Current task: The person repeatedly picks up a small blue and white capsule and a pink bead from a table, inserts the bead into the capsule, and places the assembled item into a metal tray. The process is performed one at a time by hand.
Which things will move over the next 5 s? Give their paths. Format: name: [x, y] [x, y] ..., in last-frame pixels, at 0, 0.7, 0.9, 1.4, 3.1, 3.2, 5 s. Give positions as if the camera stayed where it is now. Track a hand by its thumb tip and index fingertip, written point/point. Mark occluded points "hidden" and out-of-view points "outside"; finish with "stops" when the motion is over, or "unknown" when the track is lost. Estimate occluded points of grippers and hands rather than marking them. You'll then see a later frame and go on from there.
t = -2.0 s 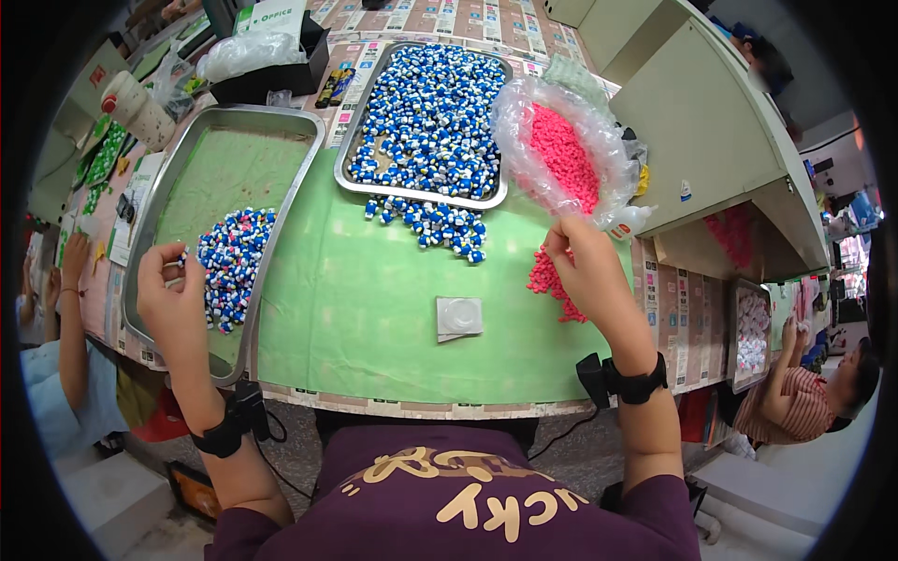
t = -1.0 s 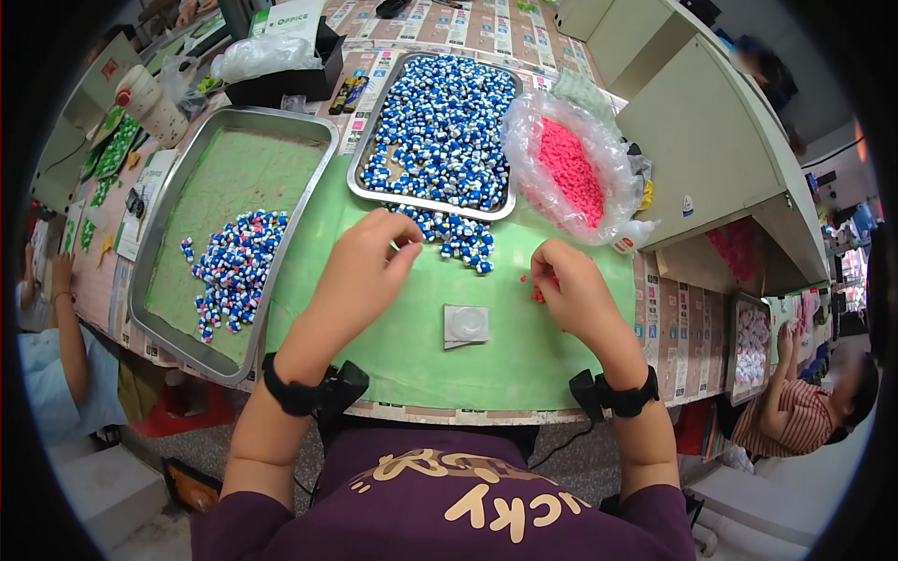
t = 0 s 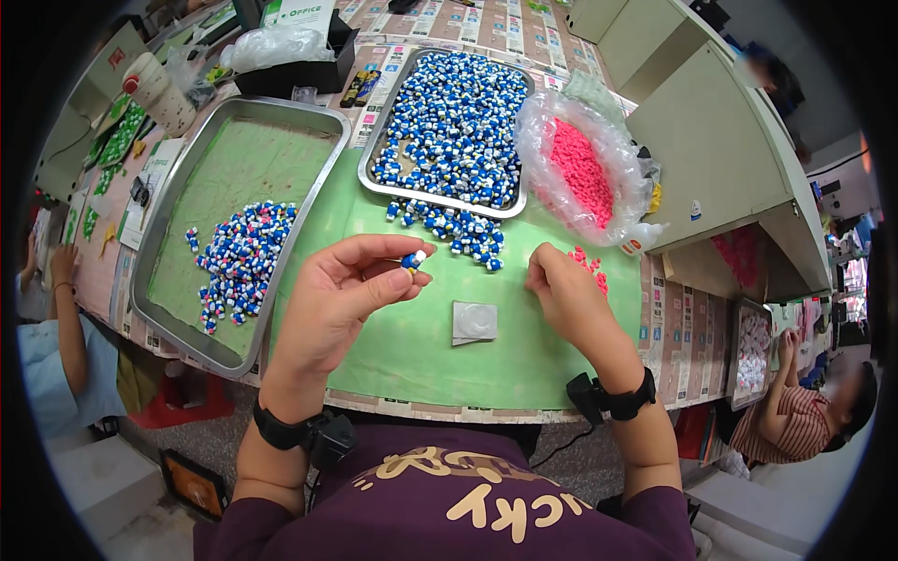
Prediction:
blue and white capsule: [413, 259] [415, 264] [418, 271] [497, 276] hidden hidden hidden
left hand: [402, 275]/[412, 242] [407, 282]/[415, 247] [408, 285]/[414, 257] [487, 294]/[484, 263] [463, 259]/[457, 241] [462, 258]/[456, 241] [469, 304]/[471, 287]
right hand: [539, 277]/[542, 274] [512, 314]/[505, 315] [513, 312]/[504, 312] [516, 287]/[563, 294] [543, 300]/[541, 298] [543, 300]/[541, 298] [512, 317]/[526, 316]

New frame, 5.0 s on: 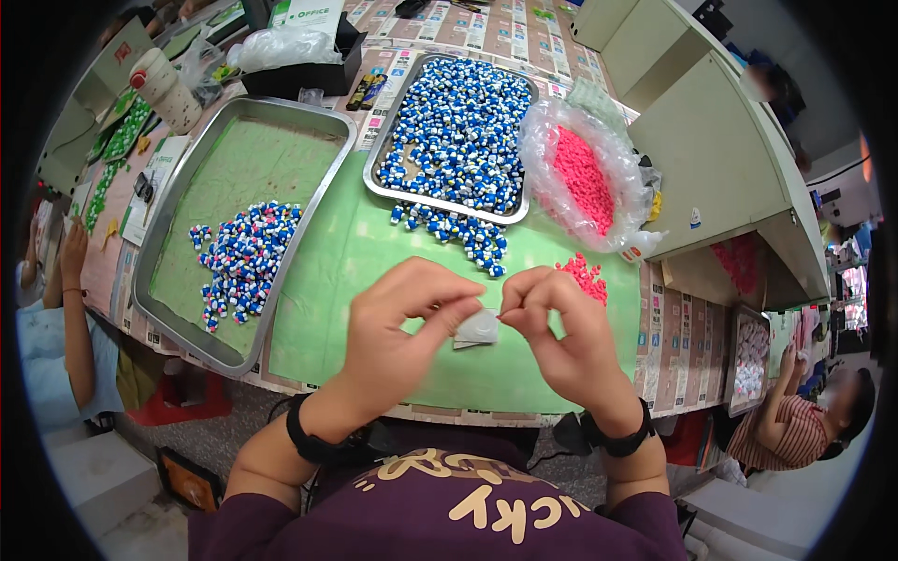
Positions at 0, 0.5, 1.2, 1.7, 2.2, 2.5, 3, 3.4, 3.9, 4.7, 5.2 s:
blue and white capsule: hidden [428, 274] [488, 281] [386, 266] hidden hidden hidden hidden hidden hidden hidden
blue and white capsule: hidden hidden hidden hidden hidden hidden hidden [385, 273] [404, 291] [471, 295] [473, 303]
left hand: [473, 307]/[475, 291] [428, 288]/[434, 253] [488, 306]/[480, 273] [386, 280]/[374, 268] [232, 250]/[222, 238] [397, 241]/[399, 217] [388, 231]/[400, 217] [375, 256]/[397, 246] [388, 284]/[405, 271] [456, 307]/[459, 283] [464, 326]/[457, 307]
right hand: [514, 321]/[528, 320] [514, 316]/[510, 320] [505, 285]/[547, 296] [553, 277]/[589, 272] [554, 305]/[553, 306] [548, 307]/[548, 304] [547, 309]/[548, 306] [547, 312]/[549, 305] [511, 318]/[509, 311] [492, 310]/[536, 306] [483, 309]/[523, 310]

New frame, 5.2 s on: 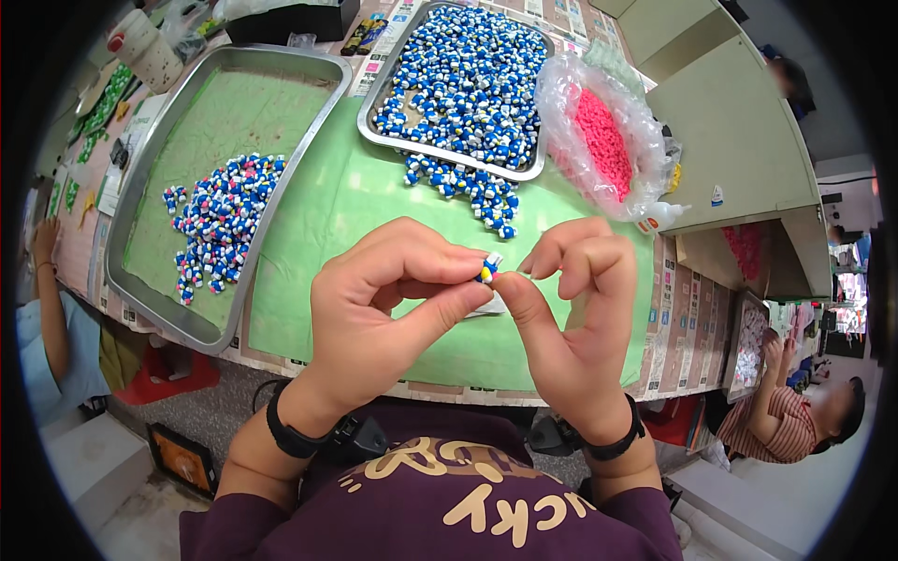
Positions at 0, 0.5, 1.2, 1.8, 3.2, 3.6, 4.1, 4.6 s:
blue and white capsule: [488, 269] [287, 212] hidden hidden hidden hidden hidden hidden
blue and white capsule: hidden hidden hidden hidden [424, 246] [448, 248] [497, 243] [450, 257]
left hand: [476, 297]/[470, 274] [287, 229]/[270, 219] [406, 198]/[399, 175] [465, 254]/[472, 240] [427, 251]/[442, 225] [450, 265]/[455, 229] [488, 269]/[477, 235] [428, 270]/[424, 253]
right hand: [499, 278]/[551, 281] [612, 235]/[630, 240] [560, 255]/[561, 252] [547, 276]/[571, 271] [533, 290]/[529, 290] [531, 287]/[544, 288] [514, 257]/[554, 275] [542, 253]/[587, 247]

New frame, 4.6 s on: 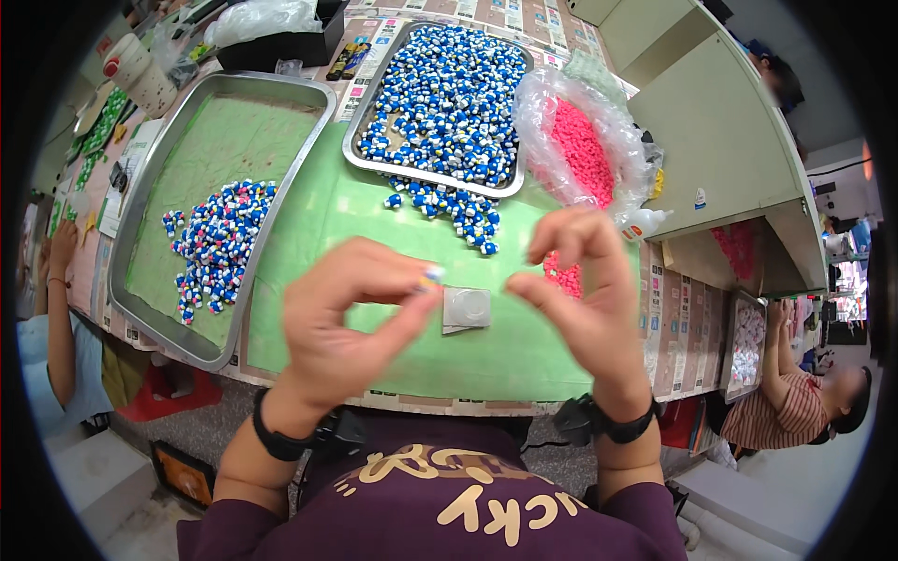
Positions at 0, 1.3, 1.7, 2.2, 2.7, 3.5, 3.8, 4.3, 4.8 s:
blue and white capsule: hidden hidden [416, 244] hidden hidden hidden hidden hidden [392, 266]
left hand: [411, 289]/[405, 274] [397, 214]/[395, 200] [390, 225]/[392, 210] [427, 252]/[424, 233] [433, 247]/[429, 231] [497, 334]/[506, 332] [485, 357]/[492, 353] [471, 355]/[476, 353] [400, 287]/[411, 246]
right hand: [520, 269]/[563, 261] [539, 275]/[538, 275] [536, 282]/[548, 276] [535, 286]/[535, 280] [530, 302]/[526, 295] [525, 333]/[544, 343] [505, 361]/[527, 354] [489, 356]/[517, 367] [515, 308]/[509, 310]

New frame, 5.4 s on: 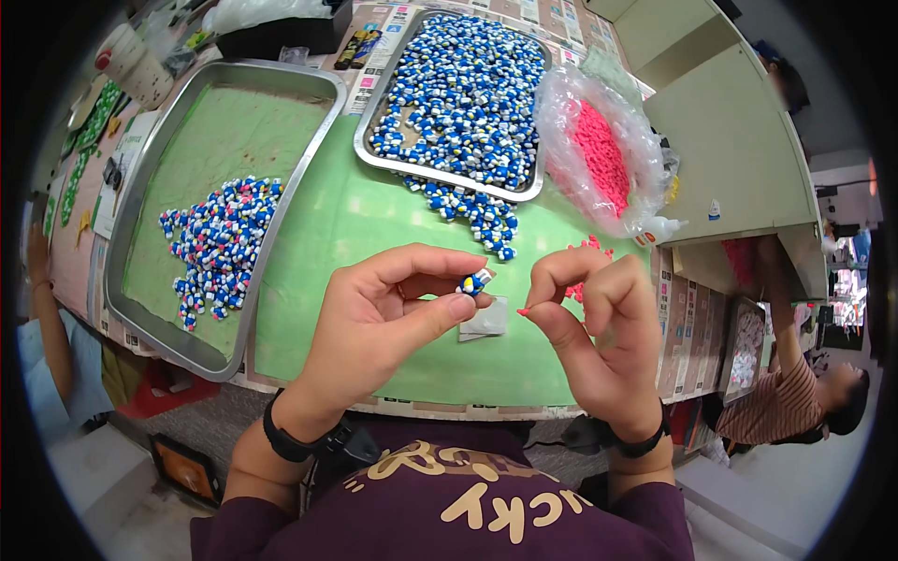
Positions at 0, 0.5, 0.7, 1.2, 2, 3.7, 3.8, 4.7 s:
blue and white capsule: [476, 282] [510, 282] [506, 296] [162, 240] hidden hidden hidden hidden
blue and white capsule: hidden hidden hidden hidden hidden [425, 258] [425, 259] [502, 274]
left hand: [464, 307]/[473, 259] [495, 307]/[504, 268] [480, 310]/[493, 282] [169, 245]/[163, 232] [489, 261]/[494, 244] [429, 266]/[436, 243] [429, 269]/[434, 246] [494, 282]/[497, 255]
right hand: [530, 310]/[576, 315] [518, 291]/[565, 301] [523, 293]/[578, 285] [582, 268]/[586, 266] [548, 277]/[546, 273] [527, 319]/[520, 317] [526, 319]/[518, 316] [532, 302]/[591, 308]

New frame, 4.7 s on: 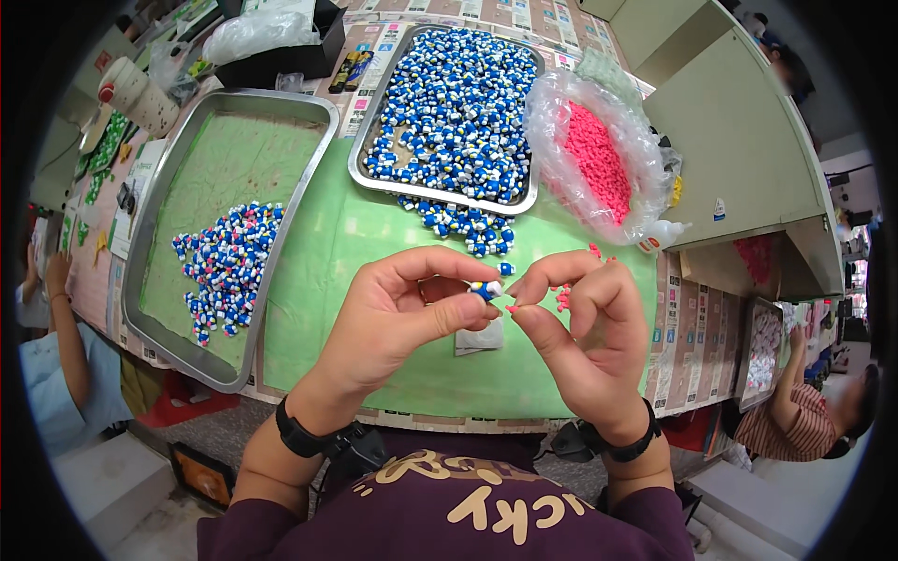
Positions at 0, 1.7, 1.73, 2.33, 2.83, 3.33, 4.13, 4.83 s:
blue and white capsule: [485, 290] [363, 268] [335, 260] hidden hidden hidden hidden hidden
blue and white capsule: [505, 268] [505, 268] [505, 268] [505, 268] hidden hidden hidden [473, 277]
left hand: [477, 298]/[482, 272] [374, 288]/[380, 271] [332, 274]/[337, 260] [222, 236]/[212, 229] [493, 284]/[505, 270] [482, 269]/[500, 257] [487, 310]/[498, 310] [465, 298]/[471, 258]
right hand: [515, 317]/[574, 323] [570, 297]/[591, 285] [582, 292]/[598, 282] [564, 307]/[566, 305] [567, 309]/[561, 305] [550, 319]/[551, 312] [522, 326]/[527, 323] [510, 308]/[545, 314]

